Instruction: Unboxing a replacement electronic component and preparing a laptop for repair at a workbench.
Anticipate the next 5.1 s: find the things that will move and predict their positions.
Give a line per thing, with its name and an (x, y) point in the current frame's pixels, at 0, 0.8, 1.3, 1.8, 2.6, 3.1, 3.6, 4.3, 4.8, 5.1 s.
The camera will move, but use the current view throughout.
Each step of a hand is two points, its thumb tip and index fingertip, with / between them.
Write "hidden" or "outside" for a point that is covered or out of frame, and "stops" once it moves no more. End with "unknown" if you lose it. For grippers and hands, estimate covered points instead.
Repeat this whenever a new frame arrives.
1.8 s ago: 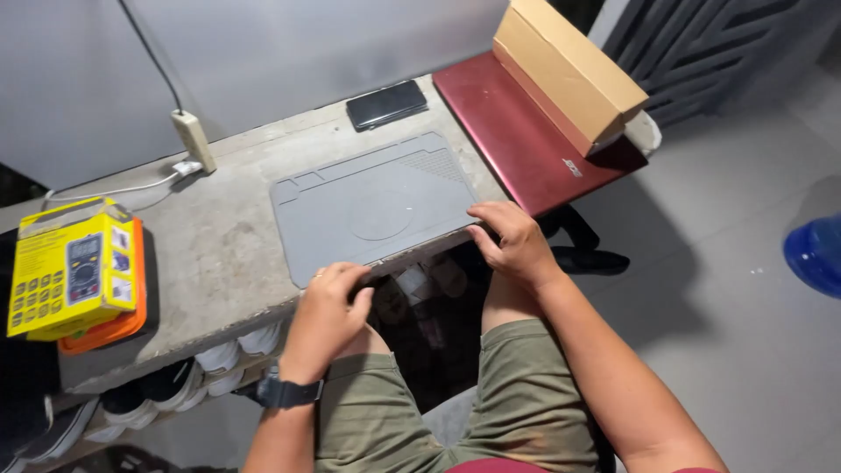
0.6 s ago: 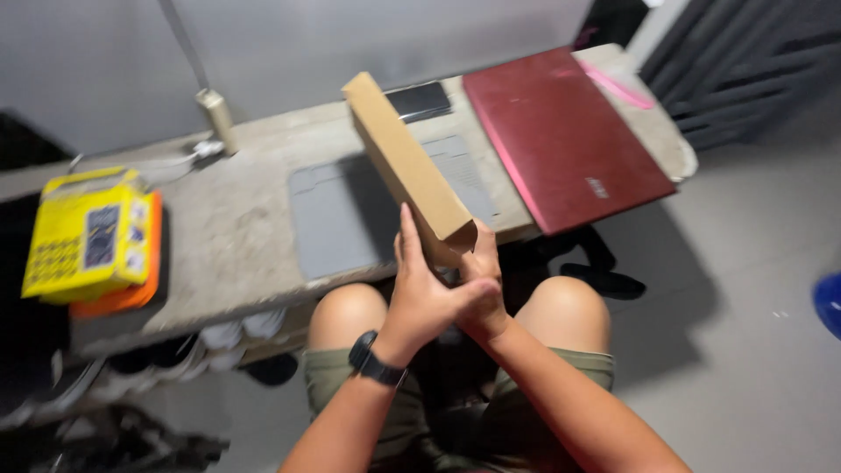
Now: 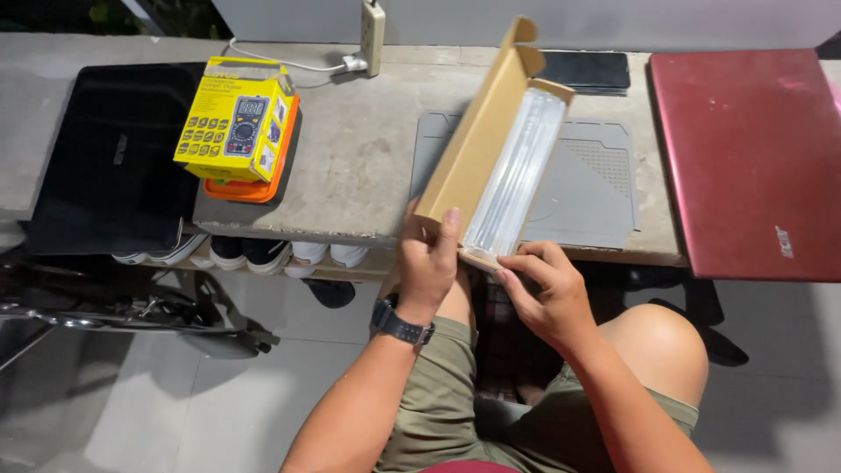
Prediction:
long brown cardboard box: (502, 160) (557, 179) (555, 174) (547, 200) (572, 171) stops
laptop battery in clear air-cushion wrap: (516, 173) (564, 192) (569, 188) (673, 116) (592, 204) (599, 220) (605, 223) (585, 219) (592, 209) (599, 195)
left hand: (456, 213)/(434, 192) (447, 184)/(457, 174) (446, 178)/(459, 172) (470, 190)/(471, 173) (548, 290)/(539, 263) (525, 304)/(512, 240) (504, 277)/(483, 219) (517, 290)/(484, 203) (482, 267)/(459, 196) (487, 257)/(450, 191)
right hand: (501, 272)/(498, 260) (496, 241)/(496, 208) (510, 228)/(498, 189) (657, 119)/(703, 65) (684, 108)/(652, 94) (630, 215)/(629, 192) (655, 210)/(650, 189) (635, 203)/(617, 197) (636, 211)/(630, 195) (642, 180)/(642, 169)

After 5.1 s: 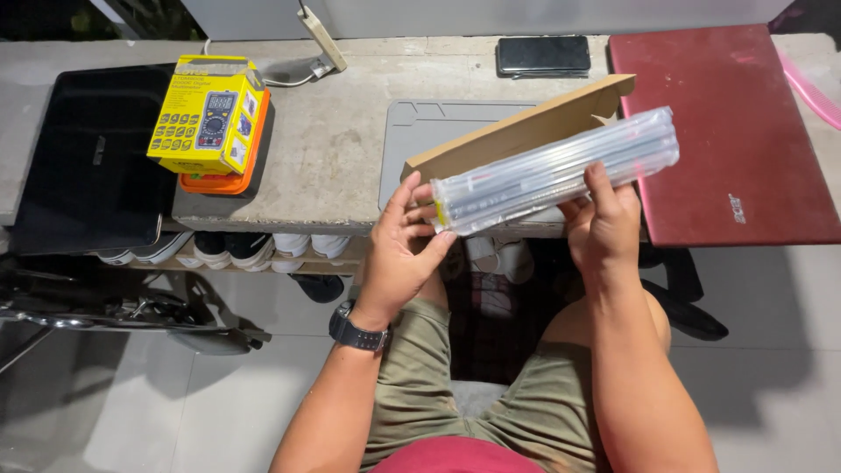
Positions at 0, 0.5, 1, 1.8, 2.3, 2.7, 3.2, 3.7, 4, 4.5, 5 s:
long brown cardboard box: (519, 142) (517, 154) (518, 164) (323, 146) (317, 136) (313, 145) stops
laptop battery in clear air-cushion wrap: (555, 172) (529, 174) (517, 183) (337, 152) (329, 144) (328, 154) stops
red Acer laptop: (716, 134) (716, 134) (716, 134) (716, 134) (716, 134) (716, 134) (716, 134) (716, 134) (716, 134) (738, 144) (814, 73)
left hand: (451, 237)/(412, 175) (436, 218)/(404, 171) (426, 191)/(429, 182) (269, 201)/(270, 200) (300, 219)/(277, 210) (487, 282)/(485, 267) (554, 243)/(562, 186) (534, 262)/(560, 189) (533, 268)/(562, 187) (533, 273)/(558, 190) (532, 273)/(557, 192)
right hand: (595, 156)/(598, 148) (553, 164)/(564, 176) (533, 200)/(553, 184) (359, 160)/(364, 150) (463, 203)/(460, 181) (708, 198)/(704, 195) (630, 239)/(673, 197) (642, 250)/(656, 203) (672, 224)/(663, 196) (684, 230)/(685, 202) (831, 179)/outside

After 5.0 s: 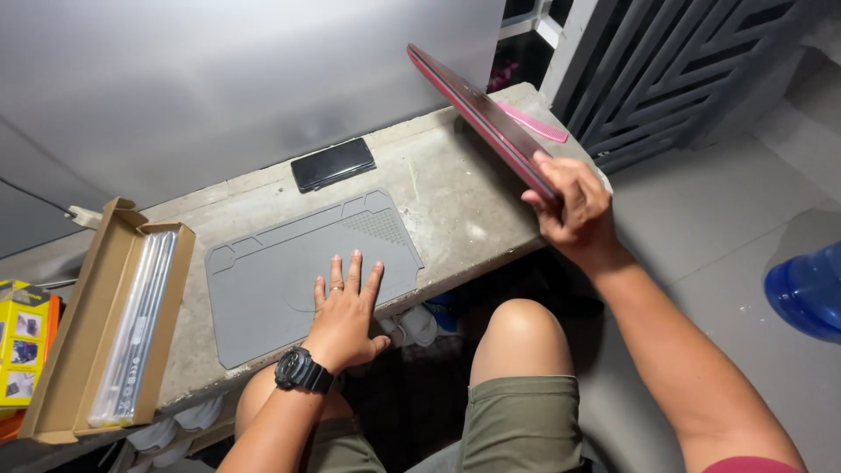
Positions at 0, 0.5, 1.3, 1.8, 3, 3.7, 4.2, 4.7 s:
red Acer laptop: (486, 125) (565, 90) (394, 188) (301, 204) (349, 315) (358, 323) (355, 328) (324, 295)
left hand: (388, 344)/(378, 266) (389, 339)/(380, 264) (242, 231)/(243, 226) (174, 267)/(161, 267) (371, 386)/(373, 372) (398, 404)/(378, 365) (384, 408)/(373, 383) (388, 411)/(377, 389)
right hand: (521, 196)/(537, 163) (648, 48)/(668, 47) (520, 99)/(523, 92) (390, 120)/(390, 115) (480, 329)/(462, 310) (371, 417)/(345, 393) (348, 338)/(321, 339) (276, 191)/(265, 187)

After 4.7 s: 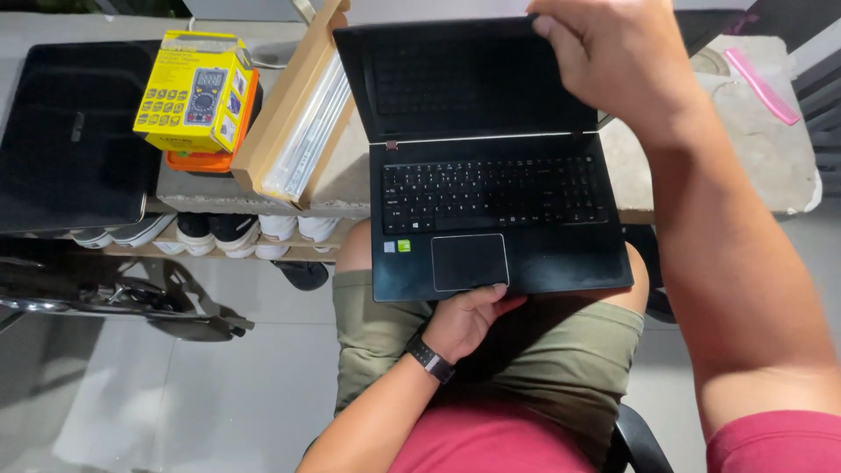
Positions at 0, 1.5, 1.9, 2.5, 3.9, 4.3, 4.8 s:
red Acer laptop: (486, 164) (484, 131) (485, 131) (489, 121) stops
left hand: (504, 290)/(501, 268) (481, 254)/(472, 231) (478, 255)/(469, 251) (494, 308)/(501, 302) (427, 157)/(413, 126) stops

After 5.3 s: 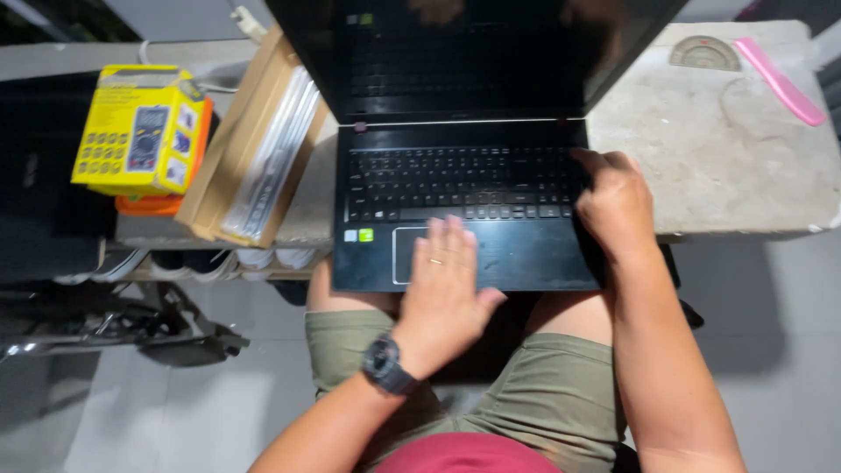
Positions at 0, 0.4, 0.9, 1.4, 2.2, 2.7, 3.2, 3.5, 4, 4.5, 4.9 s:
left hand: (500, 297)/(467, 234) (485, 292)/(480, 244) (372, 289)/(340, 246) (374, 291)/(338, 248) (375, 291)/(339, 248) (376, 291)/(340, 247) (376, 291)/(340, 247) (378, 291)/(340, 247) (377, 292)/(341, 248) (376, 292)/(340, 248) (409, 247)/(380, 207)
right hand: (596, 180)/(573, 150) (602, 194)/(574, 147) (593, 172)/(576, 147) (585, 169)/(576, 151) stops

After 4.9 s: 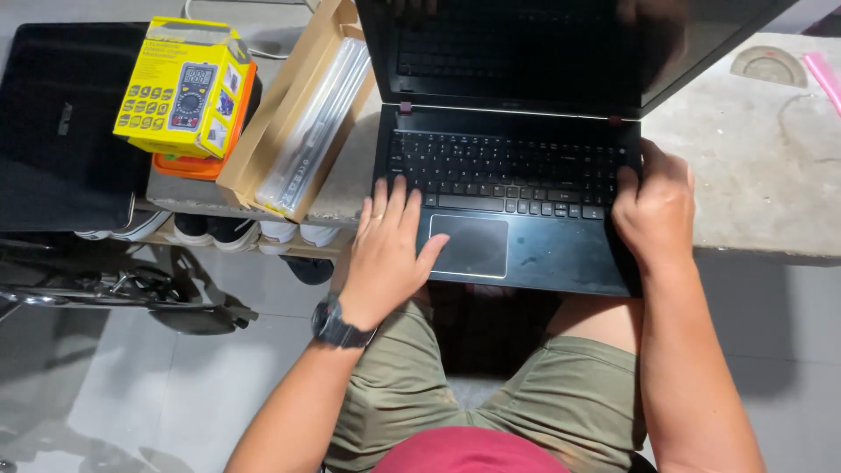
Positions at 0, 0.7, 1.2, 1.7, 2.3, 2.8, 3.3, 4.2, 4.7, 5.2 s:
left hand: (445, 236)/(418, 192) (474, 193)/(459, 164) (492, 211)/(481, 184) (491, 208)/(487, 170) (461, 227)/(448, 179) (456, 236)/(444, 189) (451, 300)/(439, 235) (435, 313)/(424, 251) (435, 312)/(420, 251) (447, 315)/(451, 303)
right hand: (630, 172)/(637, 141) (552, 186)/(571, 160) (494, 220)/(504, 186) (497, 205)/(512, 169) (526, 201)/(542, 159) (535, 214)/(540, 174) (530, 296)/(543, 251) (492, 278)/(508, 223) (651, 283)/(678, 258) (587, 189)/(587, 168)

